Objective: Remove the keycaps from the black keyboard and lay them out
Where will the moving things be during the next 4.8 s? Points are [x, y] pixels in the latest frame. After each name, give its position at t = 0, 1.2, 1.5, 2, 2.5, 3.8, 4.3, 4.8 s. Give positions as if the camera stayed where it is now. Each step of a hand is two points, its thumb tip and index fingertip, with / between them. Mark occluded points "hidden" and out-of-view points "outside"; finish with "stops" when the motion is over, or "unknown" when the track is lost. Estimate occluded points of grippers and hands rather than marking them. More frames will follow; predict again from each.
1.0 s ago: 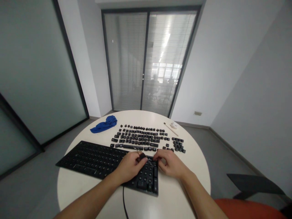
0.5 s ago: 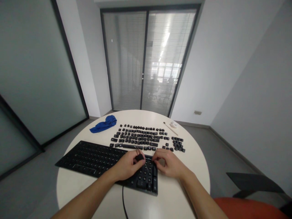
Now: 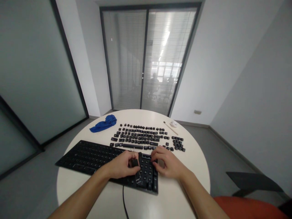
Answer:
wire keycap puller: [136, 162] [137, 175] [135, 171] [139, 167] [137, 159] [133, 148] [134, 148] [137, 152]
wide black keycap: [141, 184] hidden hidden hidden [144, 174] [178, 147] [178, 152] [178, 153]
left hand: [139, 169]/[137, 169] [142, 183]/[144, 183] [144, 181]/[144, 179] [144, 174]/[144, 175] [143, 166]/[142, 166] [140, 148]/[137, 151] [140, 148]/[138, 152] [143, 154]/[141, 156]
right hand: [156, 164]/[152, 163] [153, 167]/[145, 167] [153, 167]/[146, 167] [143, 192]/[143, 176] [145, 180]/[143, 173] [178, 146]/[177, 143] [179, 154]/[178, 151] [162, 175]/[156, 164]

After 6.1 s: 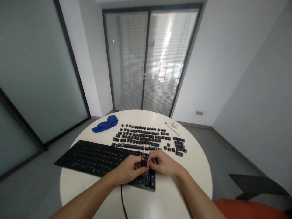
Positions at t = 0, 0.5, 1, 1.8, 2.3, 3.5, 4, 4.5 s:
wire keycap puller: [143, 163] [146, 170] [147, 175] [145, 168] [142, 158] [137, 151] [136, 149] [137, 149]
small black keycap: [147, 183] [147, 183] hidden hidden hidden [146, 159] [143, 159] [145, 156]
left hand: [148, 169]/[148, 172] [149, 176]/[145, 176] [150, 181]/[147, 179] [149, 173]/[151, 173] [147, 162]/[146, 163] [143, 152]/[142, 155] [143, 150]/[139, 153] [143, 150]/[142, 151]
right hand: [150, 165]/[147, 168] [149, 164]/[147, 168] [150, 165]/[147, 168] [146, 190]/[148, 180] [145, 177]/[144, 173] [146, 164]/[143, 156] [143, 165]/[140, 162] [144, 161]/[145, 155]

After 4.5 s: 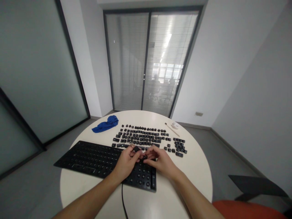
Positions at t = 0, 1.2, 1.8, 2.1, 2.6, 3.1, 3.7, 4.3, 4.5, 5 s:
wire keycap puller: [136, 150] [138, 153] [136, 151] [135, 149] [135, 150] [134, 149] [136, 150] [137, 151] [138, 152] [141, 154]
small black keycap: [145, 157] [148, 157] [147, 156] [147, 155] [147, 154] [147, 152] [157, 147] [186, 156] stops
left hand: [143, 151]/[141, 152] [145, 154]/[146, 155] [144, 152]/[144, 153] [143, 150]/[142, 150] [144, 151]/[142, 151] [143, 150]/[141, 151] [144, 152]/[142, 154] [144, 153]/[143, 155] [144, 154]/[144, 155] [146, 157]/[147, 157]
right hand: [144, 162]/[145, 155] [143, 161]/[147, 156] [142, 161]/[145, 157] [145, 158]/[143, 155] [144, 155]/[142, 154] [144, 155]/[145, 151] [157, 149]/[156, 144] [187, 158]/[183, 152] stops

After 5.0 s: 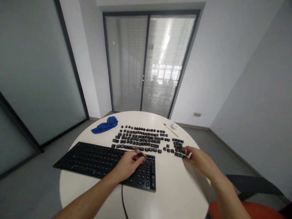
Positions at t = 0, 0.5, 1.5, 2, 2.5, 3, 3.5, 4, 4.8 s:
black keyboard: [106, 164] [104, 164] [100, 164] stops
wire keycap puller: [140, 155] [138, 151] [136, 150] [139, 153] [144, 158] [144, 159] [144, 161] [144, 163] [141, 152]
left hand: [145, 157]/[146, 158] [143, 155]/[143, 153] [140, 153]/[136, 145] [141, 156]/[141, 156] [144, 161]/[144, 163] [145, 162]/[143, 166] [145, 165]/[146, 169] [146, 166]/[148, 169] [145, 154]/[146, 156]
right hand: [186, 157]/[182, 152] [154, 184]/[146, 164] [148, 184]/[140, 161] [146, 183]/[141, 163] [147, 183]/[146, 168] [146, 183]/[147, 168] [147, 183]/[146, 169] [147, 176]/[147, 169] [143, 160]/[143, 164]

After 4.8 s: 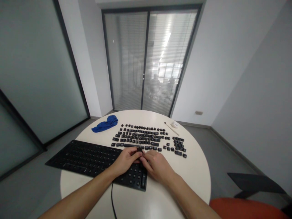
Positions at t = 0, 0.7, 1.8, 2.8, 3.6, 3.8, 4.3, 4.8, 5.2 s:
wire keycap puller: [140, 150] [139, 150] [142, 155] [142, 153] [143, 160] [144, 163] [143, 168] [141, 175] [142, 170]
long black plus keycap: hidden [147, 154] [190, 142] [185, 145] stops
left hand: [144, 152]/[144, 155] [144, 153]/[146, 153] [146, 159]/[149, 159] [146, 156]/[148, 155] [146, 164]/[146, 167] [146, 168]/[144, 172] [145, 175]/[144, 181] [145, 184]/[144, 185] [145, 176]/[145, 177]
right hand: [142, 158]/[142, 162] [141, 159]/[141, 151] [188, 140]/[187, 139] [186, 139]/[186, 140] [144, 152]/[141, 155] [144, 154]/[140, 156] [142, 157]/[138, 158] [142, 157]/[138, 158] [146, 166]/[143, 169]

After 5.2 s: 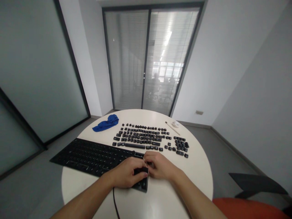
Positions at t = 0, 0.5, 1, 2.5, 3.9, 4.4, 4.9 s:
wire keycap puller: [144, 170] [143, 167] [142, 156] [139, 150] [142, 155] stops
long black enter keycap: hidden hidden [149, 166] [149, 150] [181, 138] [194, 150] [190, 151]
left hand: [147, 175]/[147, 177] [150, 171]/[150, 174] [147, 159]/[148, 163] [142, 151]/[146, 149] [146, 157]/[150, 157] stops
right hand: [148, 165]/[145, 169] [144, 184]/[148, 176] [143, 168]/[145, 172] [145, 152]/[142, 146] [180, 132]/[177, 133] [193, 146]/[192, 148] [190, 147]/[189, 149]

